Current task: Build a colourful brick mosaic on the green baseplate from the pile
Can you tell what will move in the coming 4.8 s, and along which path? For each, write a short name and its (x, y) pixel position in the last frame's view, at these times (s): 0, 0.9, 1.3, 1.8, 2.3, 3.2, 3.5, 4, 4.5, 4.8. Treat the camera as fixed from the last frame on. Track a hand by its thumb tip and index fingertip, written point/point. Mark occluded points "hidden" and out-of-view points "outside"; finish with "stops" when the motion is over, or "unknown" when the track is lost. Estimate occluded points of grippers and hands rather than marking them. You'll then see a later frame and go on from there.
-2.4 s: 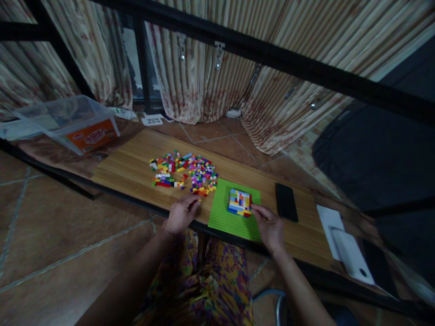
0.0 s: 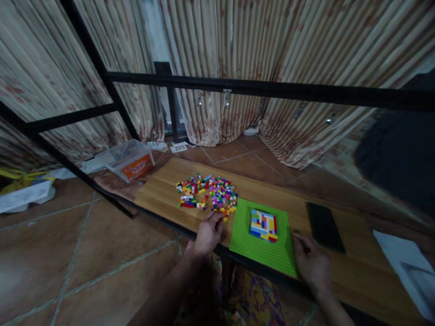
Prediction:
red and blue brick strip: (188, 206) (188, 206) (188, 206) (188, 206) (188, 206) (188, 206) (188, 206) (188, 206) (201, 207) (201, 207)
left hand: (222, 222)/(227, 219) (184, 200)/(186, 196) (197, 203)/(199, 201) (206, 195)/(210, 189) (213, 181)/(212, 180) (227, 214)/(228, 212) (216, 218)/(218, 214) (200, 218)/(203, 211) (202, 211)/(200, 208) (202, 210)/(200, 206)

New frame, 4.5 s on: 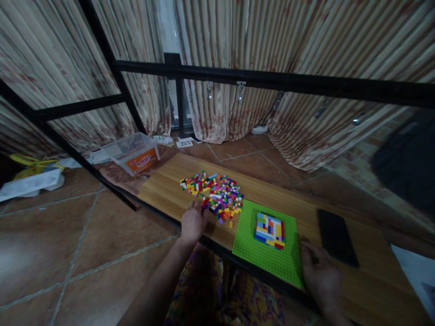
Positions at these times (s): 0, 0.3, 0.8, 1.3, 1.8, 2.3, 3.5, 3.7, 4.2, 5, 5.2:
red and blue brick strip: (204, 206) (204, 206) (202, 203) (218, 222) (235, 254) (221, 264) (227, 267) (225, 265) (226, 262) (228, 271) (228, 270)
yellow brick: hidden hidden hidden (224, 212) (244, 248) (236, 262) (280, 245) stops
left hand: (205, 210)/(203, 206) (205, 209)/(203, 205) (204, 206)/(201, 204) (217, 218)/(218, 226) (227, 247)/(224, 264) (234, 267)/(233, 268) (232, 271)/(230, 280) (231, 269)/(229, 277) (231, 266)/(231, 272) (234, 274)/(234, 277) (234, 273)/(234, 277)
right hand: (304, 248)/(302, 245) (304, 248)/(302, 246) (304, 248)/(302, 246) (303, 246)/(301, 245) (254, 257)/(250, 241) (239, 269)/(231, 258) (289, 252)/(285, 248) (284, 247)/(281, 245) (286, 248)/(282, 247) (292, 251)/(287, 245) (291, 248)/(287, 243)

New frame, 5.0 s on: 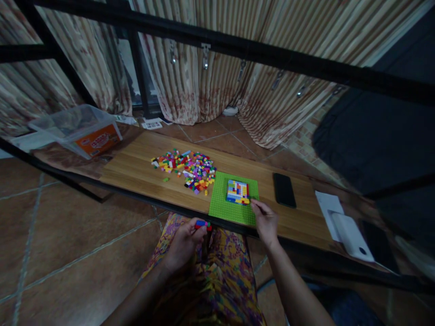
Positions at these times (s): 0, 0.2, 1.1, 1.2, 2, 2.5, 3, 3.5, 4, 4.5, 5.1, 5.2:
red and blue brick strip: (203, 225) (203, 225) (206, 219) (205, 219) (195, 215) (182, 191) (179, 188) stops
yellow brick: hidden hidden hidden hidden hidden (204, 192) (223, 206) (244, 204) (240, 201) (243, 199) stops
left hand: (208, 227)/(208, 231) (208, 226)/(209, 230) (210, 220)/(211, 223) (208, 222)/(210, 224) (196, 215)/(198, 219) (183, 193)/(185, 191) (179, 187)/(175, 184) (187, 195)/(183, 189) (233, 214)/(236, 202) (242, 216)/(243, 200) (242, 216)/(244, 201) (240, 217)/(242, 205)
right hand: (252, 204)/(250, 202) (252, 202)/(250, 200) (247, 199)/(248, 200) (252, 199)/(251, 200) (212, 212)/(207, 209) (206, 196)/(202, 193) (221, 207)/(222, 203) (245, 207)/(242, 203) (246, 201)/(241, 200) (246, 198)/(245, 198) (244, 197)/(246, 197) (249, 196)/(249, 196)

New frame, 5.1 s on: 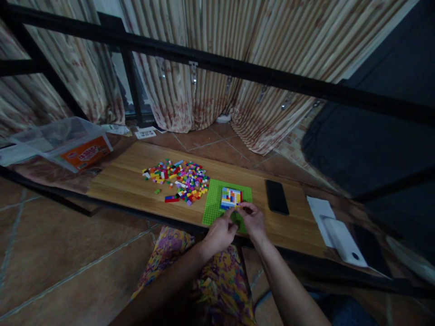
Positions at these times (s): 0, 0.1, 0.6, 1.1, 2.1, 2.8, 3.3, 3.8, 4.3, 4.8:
small pale brick: hidden hidden hidden hidden hidden hidden (191, 191) (223, 204) (232, 202) (232, 203)
left hand: (236, 227)/(238, 211) (234, 228)/(236, 215) (193, 221)/(195, 214) (185, 209)/(185, 205) (189, 208)/(194, 201) (192, 200)/(195, 201) (192, 199)/(196, 199) (226, 209)/(227, 211) (232, 207)/(234, 209) (231, 206)/(231, 204)
right hand: (237, 207)/(239, 206) (242, 206)/(243, 205) (250, 207)/(249, 205) (249, 209)/(248, 207) stops

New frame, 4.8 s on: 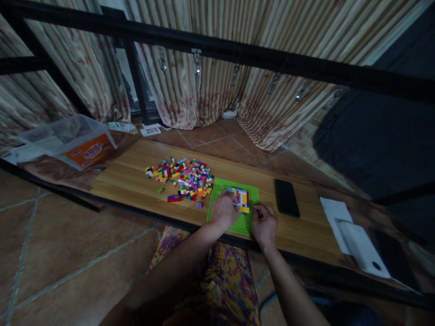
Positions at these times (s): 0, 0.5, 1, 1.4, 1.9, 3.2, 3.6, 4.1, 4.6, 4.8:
right hand: (256, 210)/(252, 209) (256, 211)/(252, 209) (254, 208)/(252, 209) (249, 209)/(251, 209) (251, 212)/(250, 211) (251, 213)/(250, 212) (251, 212)/(249, 213) (247, 213)/(248, 212) (245, 211)/(248, 211) (244, 210)/(248, 212)

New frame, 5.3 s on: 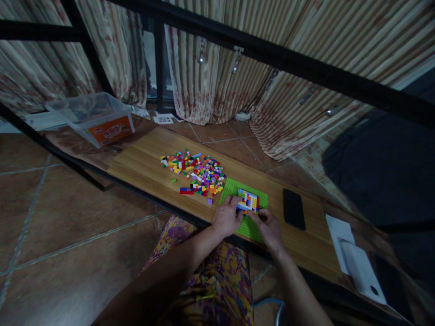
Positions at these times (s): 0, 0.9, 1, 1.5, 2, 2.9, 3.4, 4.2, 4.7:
small red brick: hidden hidden (205, 190) (222, 203) (239, 208) (245, 210) stops
left hand: (241, 213)/(242, 201) (205, 197)/(208, 195) (206, 196)/(208, 196) (222, 205)/(225, 204) (236, 209)/(242, 209) (243, 211)/(245, 209) (242, 214)/(242, 215) (234, 213)/(238, 208) (213, 197)/(212, 196)

